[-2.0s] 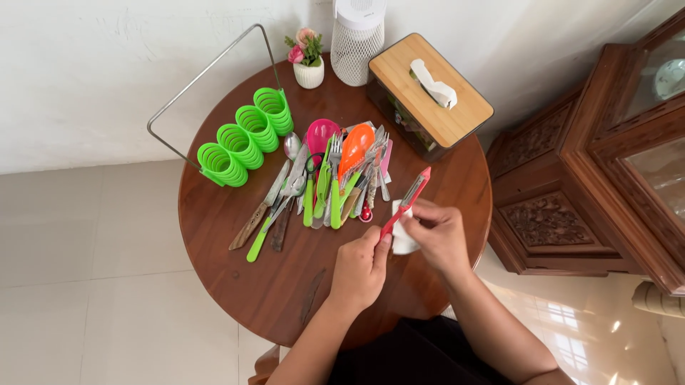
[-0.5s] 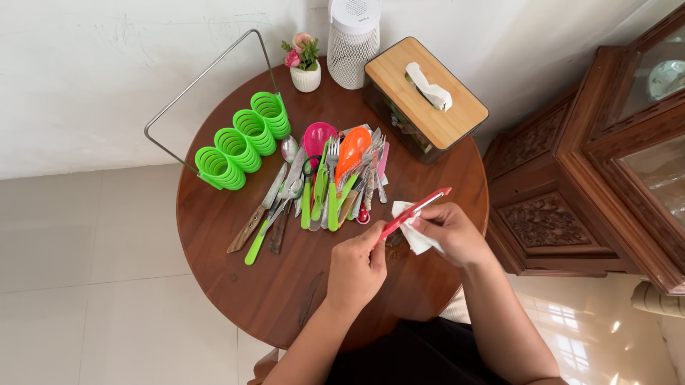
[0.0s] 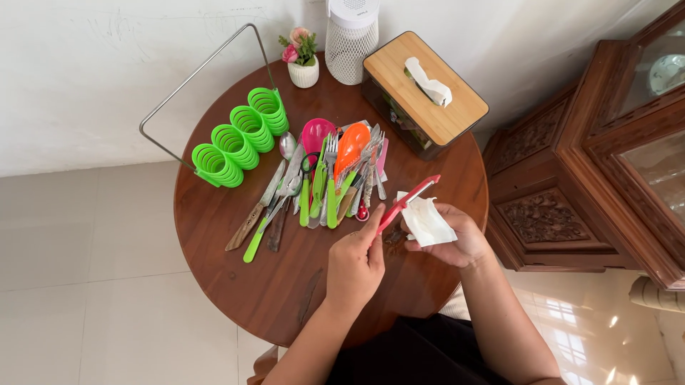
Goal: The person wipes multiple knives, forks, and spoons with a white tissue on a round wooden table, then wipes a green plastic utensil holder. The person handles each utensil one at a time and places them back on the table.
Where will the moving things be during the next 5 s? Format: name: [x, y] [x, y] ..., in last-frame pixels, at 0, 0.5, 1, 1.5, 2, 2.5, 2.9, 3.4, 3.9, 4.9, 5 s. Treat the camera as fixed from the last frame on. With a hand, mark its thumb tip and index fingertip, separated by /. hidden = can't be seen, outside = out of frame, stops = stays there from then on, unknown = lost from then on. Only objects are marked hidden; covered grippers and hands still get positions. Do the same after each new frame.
red vegetable peeler: [402, 205] [414, 205] [401, 204] [390, 203] [396, 208] [392, 224] [395, 227] [400, 233] [409, 219] [398, 227] [404, 222]
white tissue sheet: [427, 222] [415, 227] [444, 201] [385, 230] [382, 237] [406, 220] [410, 226] [419, 235] [443, 199] [410, 207] [423, 191]
left hand: [373, 234]/[383, 209] [397, 236]/[393, 216] [382, 228]/[391, 226] [378, 225]/[375, 219] [372, 222]/[378, 226] [374, 225]/[378, 232] [365, 233]/[366, 238] [371, 239]/[376, 237] [377, 239]/[388, 248] [387, 245]/[391, 252] [386, 245]/[390, 254]
right hand: [425, 213]/[409, 214] [403, 216]/[399, 209] [446, 192]/[453, 185] [401, 222]/[383, 221] [393, 224]/[379, 228] [409, 213]/[403, 213] [408, 223]/[406, 220] [411, 232]/[406, 228] [444, 197]/[449, 191] [419, 203]/[413, 212] [431, 186]/[427, 189]

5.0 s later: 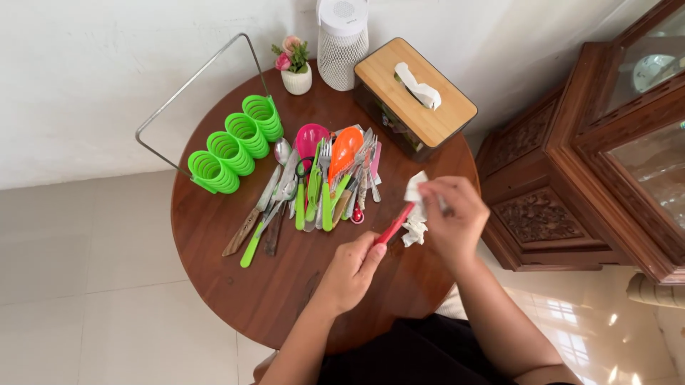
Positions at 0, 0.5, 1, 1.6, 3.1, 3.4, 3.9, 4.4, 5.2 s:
red vegetable peeler: [398, 221] [353, 194] [292, 202] [312, 220] [368, 240] [300, 212] [289, 233] [287, 235] [274, 234]
white tissue sheet: [416, 190] [431, 200] [413, 210] [392, 229] [407, 204] [413, 199] [376, 222] [367, 223] [351, 216]
left hand: [381, 244]/[386, 253] [334, 226]/[352, 227] [286, 228]/[311, 225] [314, 235]/[327, 223] [364, 251]/[376, 256] [305, 232]/[307, 227] [302, 241]/[300, 236] [302, 251]/[296, 246] [339, 233]/[327, 230]
right hand: [424, 185]/[420, 188] [432, 198]/[432, 181] [421, 212]/[407, 192] [391, 223]/[383, 218] [405, 182]/[405, 188] [415, 183]/[413, 183] [375, 209]/[373, 202] [372, 201]/[355, 203] [362, 224]/[364, 215]

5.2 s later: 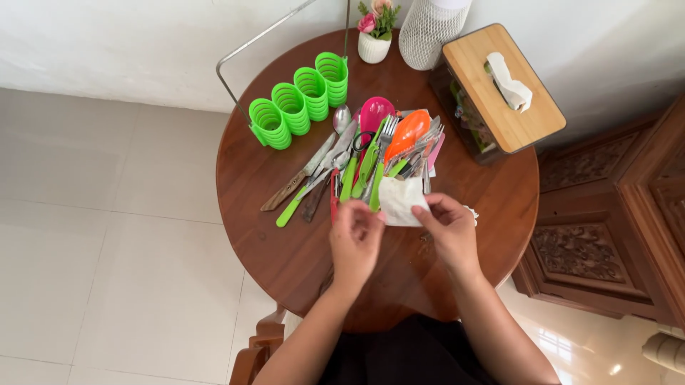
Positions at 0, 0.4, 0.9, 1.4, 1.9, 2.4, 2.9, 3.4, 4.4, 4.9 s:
white tissue sheet: [402, 200] [403, 209] [407, 214] [409, 216] [422, 220] [414, 235] [400, 232] [401, 217] [383, 157] [440, 193]
green utensil holder with metal handle: [300, 102] [300, 102] [300, 102] [300, 102] [300, 102] [300, 102] [300, 102] [300, 102] [376, 117] [401, 117]
left hand: [388, 215]/[375, 209] [396, 218]/[395, 217] [415, 231]/[400, 221] [408, 233]/[406, 232] [404, 231]/[397, 228] [376, 212]/[373, 207] [387, 221]/[383, 201] [306, 160]/[252, 143] [371, 173]/[345, 127] [400, 182]/[392, 138]
right hand: [412, 211]/[414, 202] [409, 215]/[405, 215] [413, 218]/[407, 217] [405, 231]/[408, 228] [437, 215]/[434, 220] [449, 211]/[442, 216] [411, 212]/[407, 209] [411, 210]/[415, 205] [378, 183]/[378, 172] [429, 191]/[448, 180]

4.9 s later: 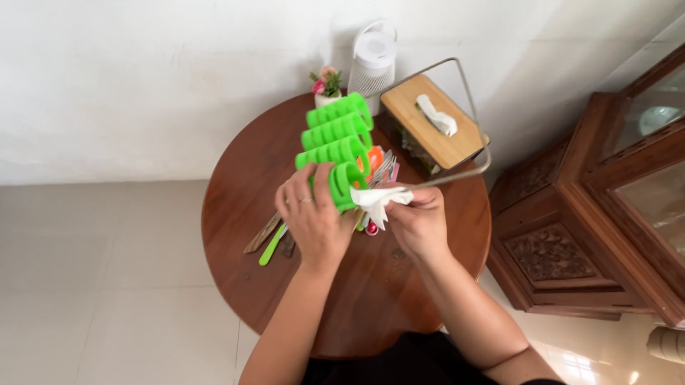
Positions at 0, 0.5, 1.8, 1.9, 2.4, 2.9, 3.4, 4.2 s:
white tissue sheet: [379, 202] [426, 208] [430, 188] [429, 182] [433, 157] [417, 179] [416, 196] [415, 207]
green utensil holder with metal handle: [338, 148] [304, 146] [289, 160] [312, 166] [362, 187] [373, 196] [377, 190] [380, 187]
left hand: [352, 201]/[331, 163] [307, 186]/[304, 178] [301, 198]/[272, 180] [312, 206]/[272, 182] [339, 208]/[324, 195] [360, 217]/[342, 199] [365, 214]/[343, 198] [363, 235]/[334, 203]
right hand: [371, 203]/[383, 190] [430, 206]/[435, 208] [459, 187]/[452, 185] [454, 181]/[450, 183] [417, 175]/[432, 149] [416, 185]/[409, 172] [421, 196]/[411, 189] [422, 214]/[415, 212]

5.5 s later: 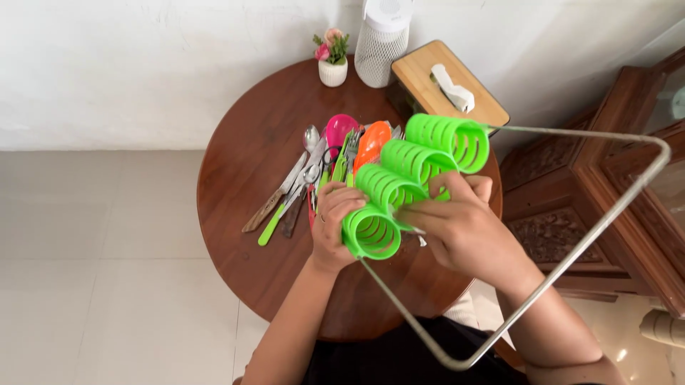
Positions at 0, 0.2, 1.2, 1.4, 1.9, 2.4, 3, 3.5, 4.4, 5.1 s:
white tissue sheet: [405, 219] [402, 213] [504, 176] [490, 180] [456, 195] [460, 197] [430, 225] [470, 202] [464, 221] [514, 223]
green utensil holder with metal handle: [409, 182] [415, 180] [403, 181] [395, 179] [389, 191] [388, 191] [399, 192] [397, 194] [396, 214] [404, 206]
left hand: [391, 238]/[363, 201] [393, 233]/[369, 204] [383, 243]/[344, 205] [367, 237]/[337, 191] [366, 230]/[339, 193] [373, 238]/[338, 203] [382, 239]/[344, 201] [379, 239]/[344, 205] [360, 230]/[343, 202] [367, 231]/[352, 200]
right hand: [422, 216]/[402, 222] [426, 219]/[408, 232] [503, 179]/[520, 189] [492, 186]/[481, 174] [441, 180]/[442, 178] [436, 183]/[446, 174] [433, 208]/[411, 217] [481, 186]/[462, 189] [464, 202]/[449, 205] [509, 212]/[500, 208]

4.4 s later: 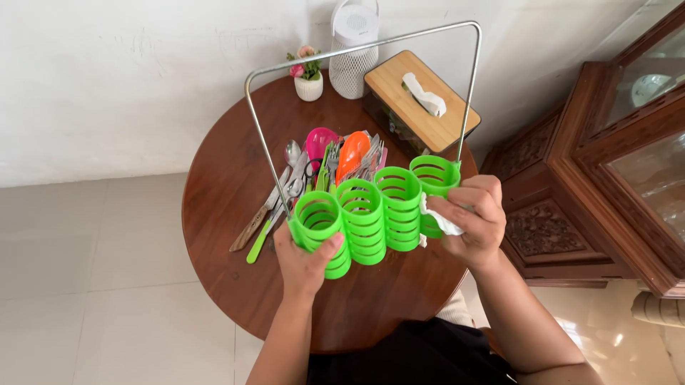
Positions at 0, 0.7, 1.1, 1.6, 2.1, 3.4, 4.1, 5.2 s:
white tissue sheet: [441, 218] [488, 216] [472, 216] [434, 206] [442, 206] [437, 205] [422, 213] [413, 189]
green utensil holder with metal handle: [378, 216] [384, 208] [375, 205] [376, 202] [378, 203] [377, 206] [379, 210] [375, 202]
left hand: [343, 236]/[325, 209] [350, 235]/[334, 206] [339, 239]/[322, 205] [352, 246]/[322, 210] [354, 238]/[326, 208] [358, 236]/[330, 211] [359, 231]/[334, 212] [378, 253]/[331, 217]
right hand: [440, 200]/[426, 204] [483, 206]/[475, 203] [458, 205]/[450, 206] [444, 192]/[426, 205] [440, 185]/[427, 190] [442, 187]/[423, 194] [440, 202]/[424, 202] [436, 186]/[404, 170]

